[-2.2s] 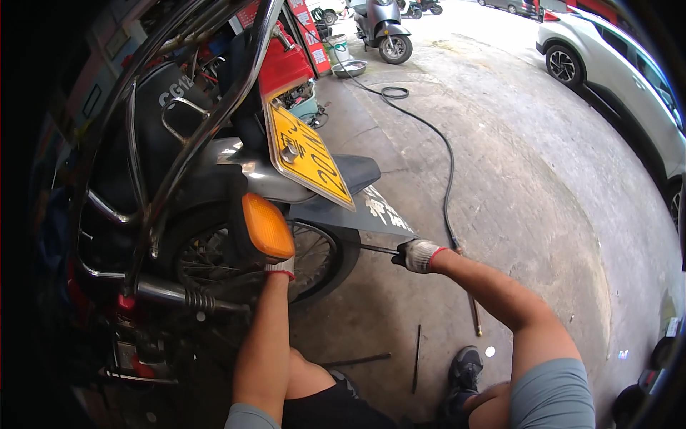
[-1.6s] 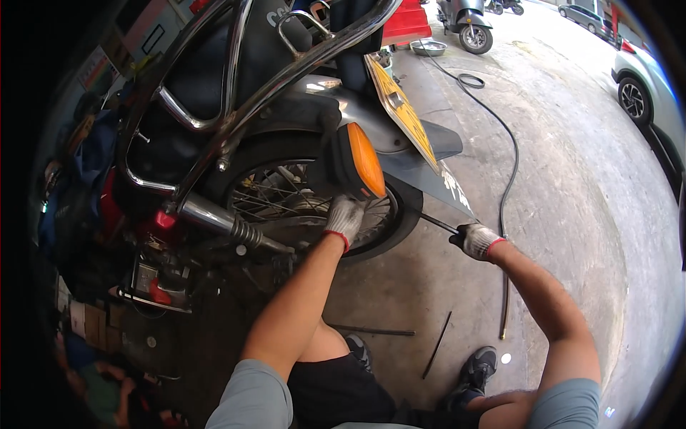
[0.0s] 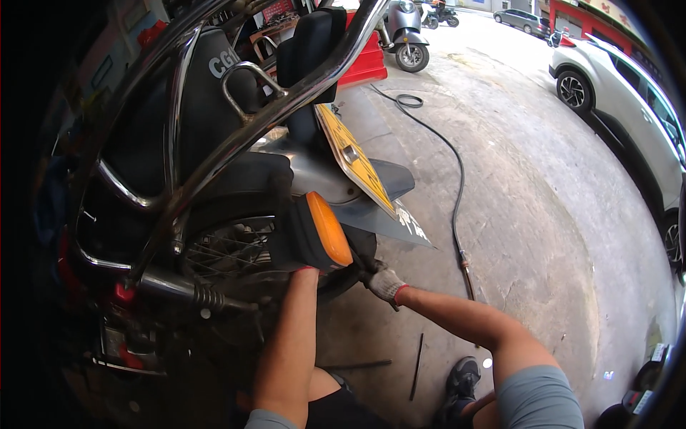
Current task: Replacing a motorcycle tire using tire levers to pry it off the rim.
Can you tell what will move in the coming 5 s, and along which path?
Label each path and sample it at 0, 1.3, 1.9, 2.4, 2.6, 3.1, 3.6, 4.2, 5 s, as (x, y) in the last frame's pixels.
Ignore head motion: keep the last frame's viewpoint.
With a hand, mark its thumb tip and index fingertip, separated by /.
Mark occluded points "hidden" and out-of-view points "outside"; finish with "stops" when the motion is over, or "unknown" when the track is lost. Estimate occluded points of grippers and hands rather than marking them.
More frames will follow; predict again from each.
long steel tire lever: (373, 279) (343, 311) (399, 289) (404, 262) (404, 265) (418, 269) (411, 272) (345, 292) (325, 294)
left hand: (293, 218)/(291, 205) (295, 201)/(297, 198) (296, 205)/(292, 199) (295, 209)/(285, 204) (272, 226)/(269, 217) (334, 243)/(324, 234) (323, 216)/(320, 215) (283, 226)/(281, 208) (279, 222)/(291, 210)
right hand: (356, 270)/(358, 266) (350, 265)/(343, 282) (375, 268)/(379, 285) (381, 258)/(395, 260) (380, 261)/(392, 264) (382, 258)/(392, 259) (376, 253)/(385, 251) (338, 273)/(339, 272) (334, 272)/(328, 272)

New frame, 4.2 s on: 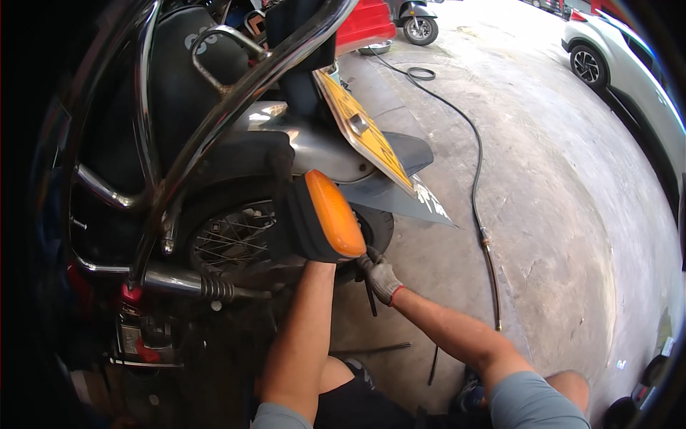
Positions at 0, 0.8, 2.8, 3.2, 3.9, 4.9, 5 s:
long steel tire lever: (366, 272) (344, 275) (420, 237) (425, 237) (420, 247) (347, 276) (344, 276)
left hand: (298, 206)/(295, 186) (293, 202)/(306, 188) (339, 228)/(322, 215) (353, 224)/(334, 210) (338, 197)/(334, 190) (277, 184)/(291, 182) (278, 186)/(293, 181)
right hand: (358, 252)/(359, 251) (354, 252)/(347, 251) (439, 246)/(449, 245) (442, 249)/(451, 248) (424, 248)/(427, 258) (349, 259)/(344, 257) (350, 256)/(341, 258)

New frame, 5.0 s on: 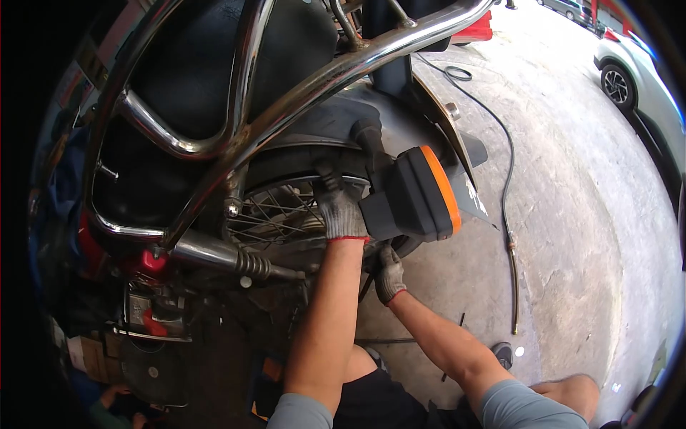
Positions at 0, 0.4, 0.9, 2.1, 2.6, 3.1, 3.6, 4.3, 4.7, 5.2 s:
long steel tire lever: (378, 263) (408, 283) (443, 272) (464, 237) (473, 236) (460, 238) (393, 270) (388, 275) (396, 278) (395, 277)
spoked motorcycle wheel with tire: (311, 214) (321, 212) (327, 214) (328, 216) (327, 214) (327, 213) (322, 213) (325, 217) (332, 213) (324, 219)
left hand: (326, 165)/(340, 162) (337, 158)/(355, 163) (344, 180)/(347, 165) (424, 207)/(392, 195) (369, 196)/(356, 184) (357, 169)/(355, 155) (351, 176)/(345, 176) (324, 171)/(329, 167) (365, 202)/(356, 195) (393, 198)/(372, 185)
right hand: (387, 244)/(377, 245) (415, 257)/(409, 278) (432, 254)/(442, 276) (465, 247)/(472, 247) (464, 240)/(472, 238) (459, 239)/(462, 240) (398, 254)/(391, 257) (399, 251)/(387, 265) (404, 255)/(391, 269) (396, 285)/(387, 305)

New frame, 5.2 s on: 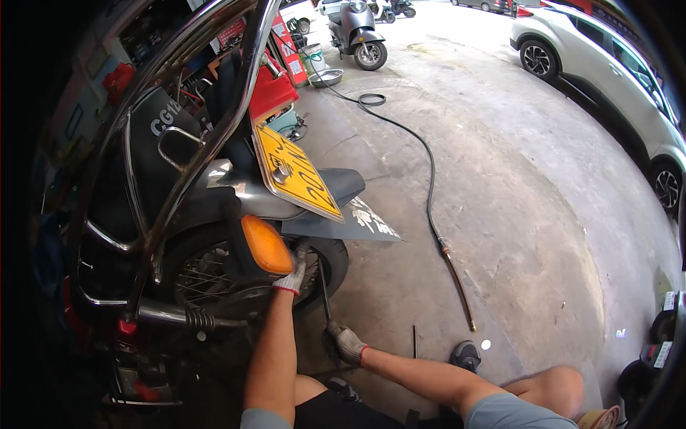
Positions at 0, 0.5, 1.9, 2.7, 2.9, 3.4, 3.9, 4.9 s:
long steel tire lever: (327, 311) (379, 283) (309, 309) (314, 313) (318, 321) (335, 319) (319, 314) (316, 314)
left hand: (305, 242)/(287, 235) (311, 234)/(299, 232) (250, 250)/(256, 235) (265, 247)/(269, 235) (262, 254)/(264, 243) unknown
right hand: (330, 317)/(327, 337) (387, 287)/(395, 301) (315, 283)/(309, 285) (326, 323)/(318, 332) (329, 335)/(330, 350) (336, 332)/(333, 343) (316, 320)/(313, 324) (316, 317)/(317, 336)

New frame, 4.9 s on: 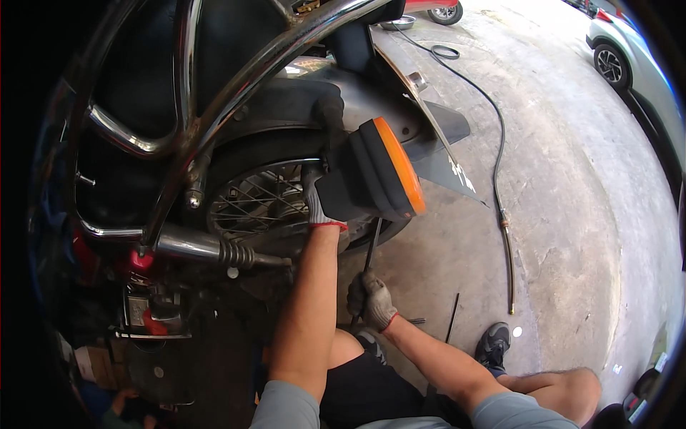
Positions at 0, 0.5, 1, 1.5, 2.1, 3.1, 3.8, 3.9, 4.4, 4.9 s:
long steel tire lever: (369, 263) (434, 256) (448, 205) (448, 201) (457, 206) (414, 236) hidden hidden hidden (359, 262)
left hand: (310, 162)/(325, 151) (315, 166)/(327, 153) (304, 165)/(313, 151) (320, 163)/(311, 153) (389, 184)/(373, 175) (342, 176)/(352, 163) (336, 167)/(341, 159) (337, 170)/(342, 161) (337, 172)/(343, 157) (348, 170)/(359, 150)
right hand: (368, 267)/(365, 288) (438, 260)/(448, 285) (472, 213)/(481, 212) (472, 210)/(482, 212) (481, 218)/(491, 217) (404, 234)/(399, 235) (367, 218)/(364, 214) (364, 220)/(362, 217) (364, 226)/(356, 231) (356, 265)/(341, 272)

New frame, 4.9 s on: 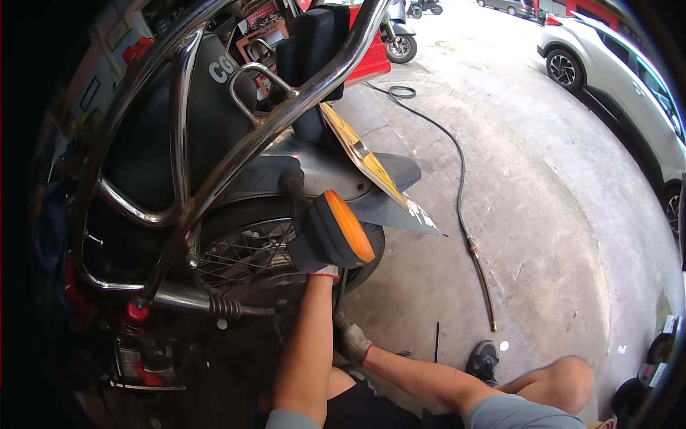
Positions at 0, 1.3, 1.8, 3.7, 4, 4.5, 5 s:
long steel tire lever: (339, 305) (415, 255) (398, 268) hidden hidden hidden hidden
spoked motorcycle wheel with tire: (281, 255) (278, 259) (280, 259) (273, 259) (295, 251) (288, 251) (288, 259)
left hand: (319, 221)/(327, 202) (318, 220)/(315, 211) (340, 222)/(334, 212) (241, 253)/(244, 232) (287, 229)/(296, 216) (307, 220)/(307, 220) (298, 242)/(297, 243)
right hand: (337, 307)/(324, 315) (435, 263)/(447, 268) (417, 284)/(426, 287) (366, 246)/(378, 241) (363, 244)/(367, 237) (360, 235)/(359, 231) (366, 242)/(365, 233)

